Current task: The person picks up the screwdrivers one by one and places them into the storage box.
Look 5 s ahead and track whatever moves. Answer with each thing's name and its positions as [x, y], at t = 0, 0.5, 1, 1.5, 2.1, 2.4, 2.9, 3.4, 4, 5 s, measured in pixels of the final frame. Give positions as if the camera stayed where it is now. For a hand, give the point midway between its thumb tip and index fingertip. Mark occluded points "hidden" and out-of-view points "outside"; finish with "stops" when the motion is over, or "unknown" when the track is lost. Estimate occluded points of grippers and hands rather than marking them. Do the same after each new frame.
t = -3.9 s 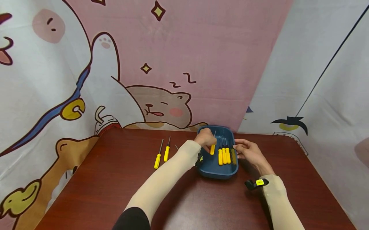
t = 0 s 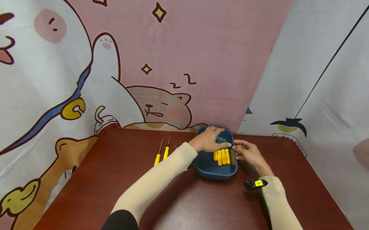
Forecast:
left hand: [231, 137] [231, 142] [218, 135] unknown

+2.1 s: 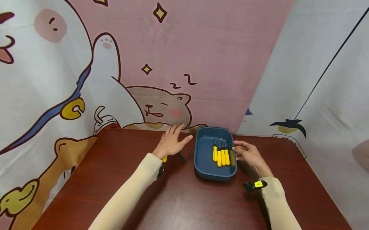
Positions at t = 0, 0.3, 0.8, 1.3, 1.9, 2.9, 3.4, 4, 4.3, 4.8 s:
long yellow-handled screwdriver: [158, 156] [158, 156] [158, 156] [158, 156] [159, 156] [158, 156] [158, 154] [158, 151] [159, 149] [164, 149]
left hand: [191, 131] [183, 131] [170, 135] [164, 146] [163, 154] [163, 155] [161, 153] [161, 149] [164, 147] [169, 147]

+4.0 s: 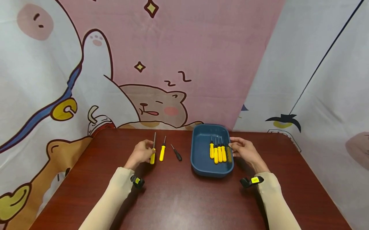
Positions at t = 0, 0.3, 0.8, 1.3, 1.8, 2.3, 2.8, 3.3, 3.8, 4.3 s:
long yellow-handled screwdriver: [153, 150] [155, 148] [160, 148] [168, 147] [178, 144] [186, 142] [193, 142] [198, 143] [203, 142] [206, 144]
left hand: [158, 148] [160, 146] [165, 146] [172, 144] [182, 141] [191, 139] [199, 140] [204, 140] [209, 140] [211, 144]

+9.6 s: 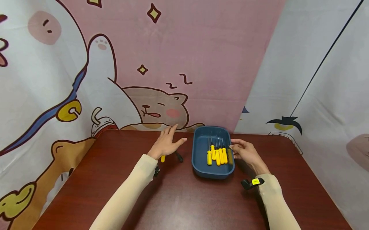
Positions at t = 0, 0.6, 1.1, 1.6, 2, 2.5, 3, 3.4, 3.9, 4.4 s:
yellow-handled screwdriver with black collar: [163, 157] [163, 157] [163, 157] [164, 151] [164, 150] [163, 149] [165, 146] [169, 145] [173, 143] [180, 142]
left hand: [185, 132] [174, 137] [170, 146] [169, 151] [169, 152] [168, 150] [170, 146] [174, 144] [178, 142] [185, 141]

